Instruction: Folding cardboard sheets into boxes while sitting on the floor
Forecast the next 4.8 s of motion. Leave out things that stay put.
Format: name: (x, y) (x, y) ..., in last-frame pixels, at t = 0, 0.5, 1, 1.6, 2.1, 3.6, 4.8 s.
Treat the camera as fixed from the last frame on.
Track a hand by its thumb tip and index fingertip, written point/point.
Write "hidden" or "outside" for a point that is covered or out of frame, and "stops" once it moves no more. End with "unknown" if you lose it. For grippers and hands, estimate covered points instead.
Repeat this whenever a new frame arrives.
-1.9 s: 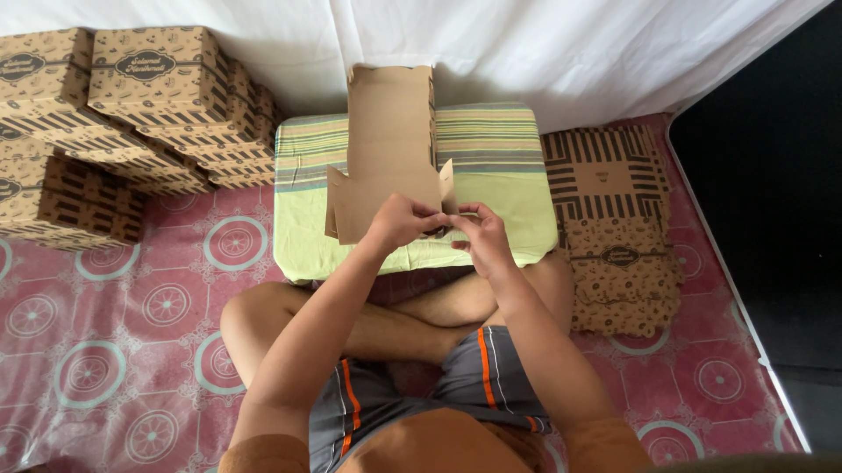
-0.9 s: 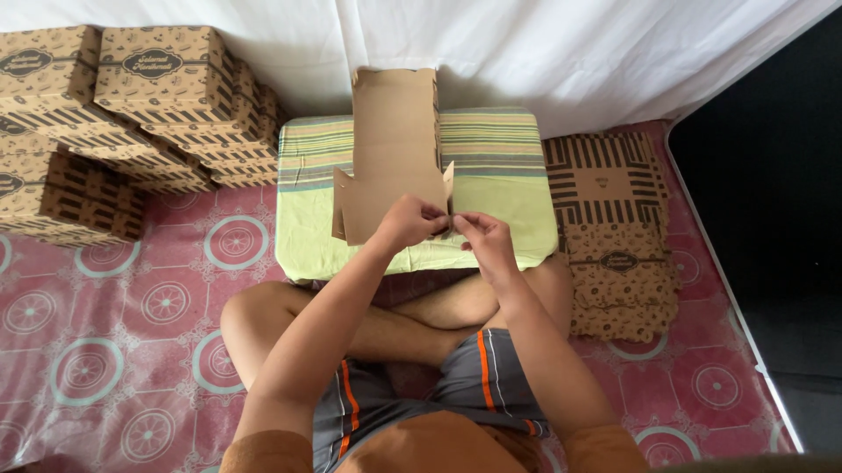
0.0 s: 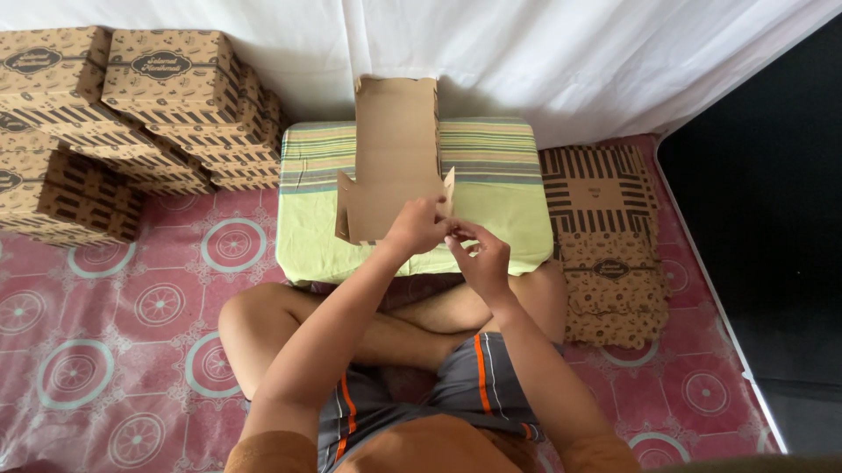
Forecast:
left hand: (459, 224)/(447, 205) (334, 239)/(316, 225) (343, 227)/(333, 221) (363, 239)/(350, 226) (380, 238)/(356, 228) (387, 246)/(373, 234) (397, 260)/(394, 251)
right hand: (446, 237)/(455, 224) (439, 252)/(445, 237) (385, 241)/(385, 231) (381, 251)/(392, 245) (386, 249)/(387, 230) (393, 241)/(388, 227) (392, 245)/(397, 227)

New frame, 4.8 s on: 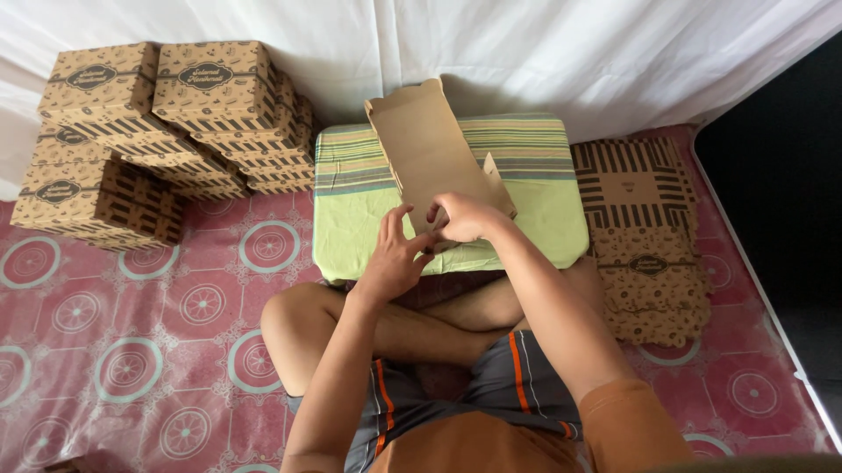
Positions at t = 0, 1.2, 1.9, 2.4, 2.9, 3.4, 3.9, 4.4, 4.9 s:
brown cardboard box being folded: (437, 164) (433, 167) (434, 169) (433, 169) (432, 171) (431, 173) (431, 174) (429, 185) (422, 191)
left hand: (431, 257)/(429, 248) (425, 264)/(431, 247) (426, 262)/(431, 256) (424, 259)/(429, 255) (424, 256)/(425, 241) (433, 252)/(432, 245) (420, 253)/(420, 252) (388, 260)/(394, 258) (353, 217)/(351, 199)
right hand: (426, 242)/(431, 224) (425, 244)/(438, 223) (430, 249)/(438, 229) (430, 246)/(436, 230) (439, 245)/(442, 228) (437, 268)/(442, 245) (454, 253)/(469, 236) (500, 261)/(520, 253) (502, 205)/(512, 197)

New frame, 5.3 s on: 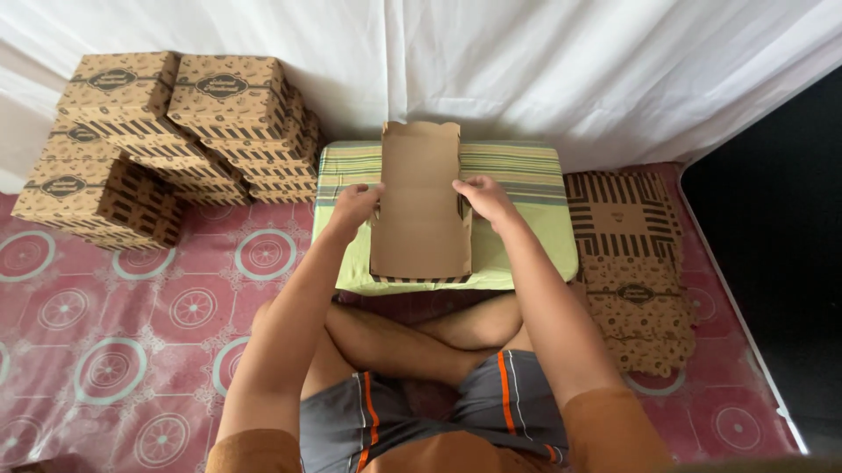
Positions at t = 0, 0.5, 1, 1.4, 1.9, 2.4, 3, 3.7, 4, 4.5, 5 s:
brown cardboard box being folded: (421, 208) (418, 208) (414, 247) (409, 248) (411, 248) (409, 246) (407, 241) (406, 249) stops
left hand: (386, 185)/(370, 187) (379, 217)/(386, 185) (377, 245)/(374, 223) (369, 233)/(361, 214) (352, 238)/(330, 211) (463, 232)/(447, 217) (445, 231)/(443, 224) stops
right hand: (449, 182)/(464, 184) (454, 205)/(460, 194) (456, 238)/(462, 224) (452, 233)/(449, 206) (454, 233)/(457, 223) (452, 234)/(459, 199) (459, 228)/(463, 207) (456, 228)/(465, 210) stops

